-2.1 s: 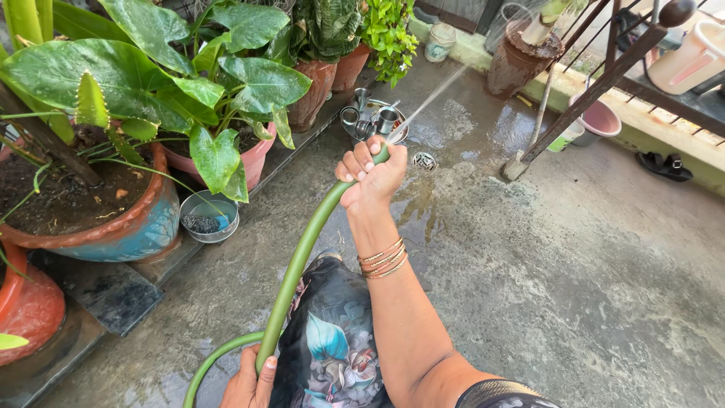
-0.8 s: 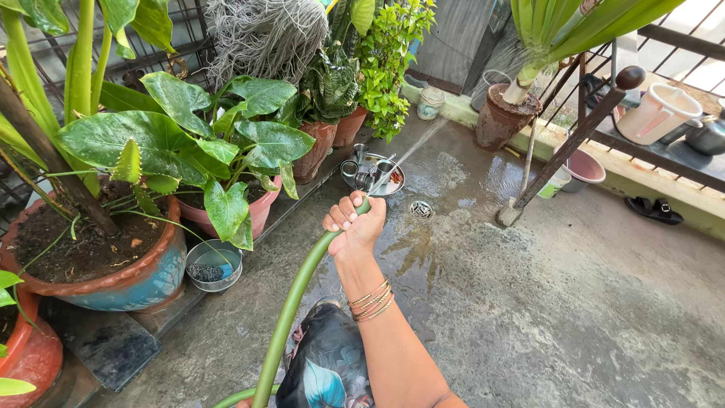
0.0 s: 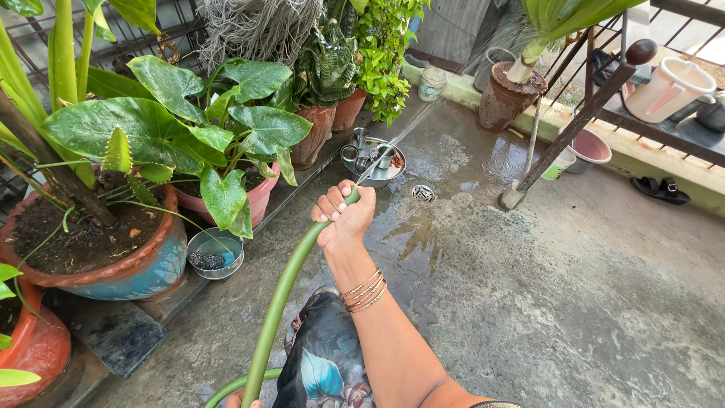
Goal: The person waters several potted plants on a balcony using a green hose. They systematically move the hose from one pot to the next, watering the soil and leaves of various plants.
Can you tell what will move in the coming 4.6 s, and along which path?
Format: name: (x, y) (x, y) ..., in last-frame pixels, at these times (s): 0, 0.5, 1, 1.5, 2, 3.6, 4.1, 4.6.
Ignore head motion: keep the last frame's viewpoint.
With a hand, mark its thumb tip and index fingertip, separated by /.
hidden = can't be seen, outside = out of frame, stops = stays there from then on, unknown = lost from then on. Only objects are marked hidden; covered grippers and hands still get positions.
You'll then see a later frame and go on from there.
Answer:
green garden hose: (283, 290) (266, 294) (256, 297) stops
left hand: (267, 381)/(260, 370) (247, 389)/(241, 377) (221, 394)/(210, 384) (219, 396)/(209, 388) stops
right hand: (357, 184)/(349, 193) (349, 189)/(343, 198) (345, 191)/(338, 201) stops

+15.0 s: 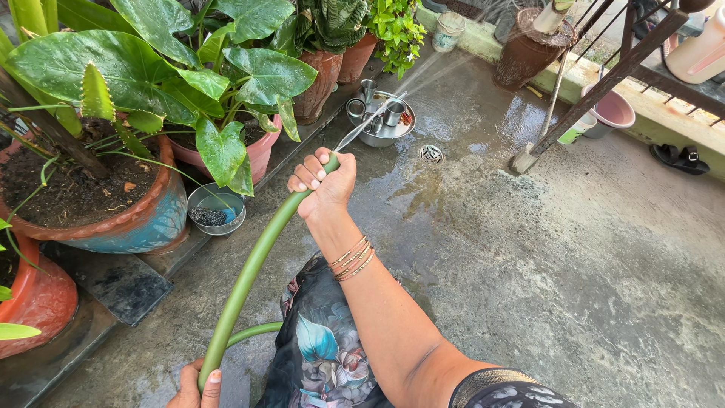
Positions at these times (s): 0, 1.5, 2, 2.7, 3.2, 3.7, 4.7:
green garden hose: (253, 262) (254, 263) (254, 264) (255, 267) (226, 286) (207, 294) (202, 299)
left hand: (212, 370)/(203, 360) (212, 372)/(204, 362) (213, 373)/(205, 363) (224, 378)/(221, 371) (222, 367)/(239, 370) (219, 378)/(232, 378) (214, 381)/(220, 383)

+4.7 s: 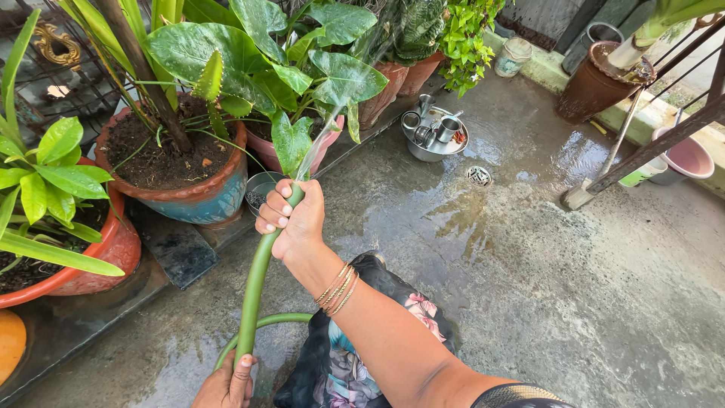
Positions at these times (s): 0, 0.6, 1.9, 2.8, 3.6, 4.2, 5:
left hand: (250, 353)/(252, 358) (249, 352)/(249, 357) (251, 354)/(243, 349) stops

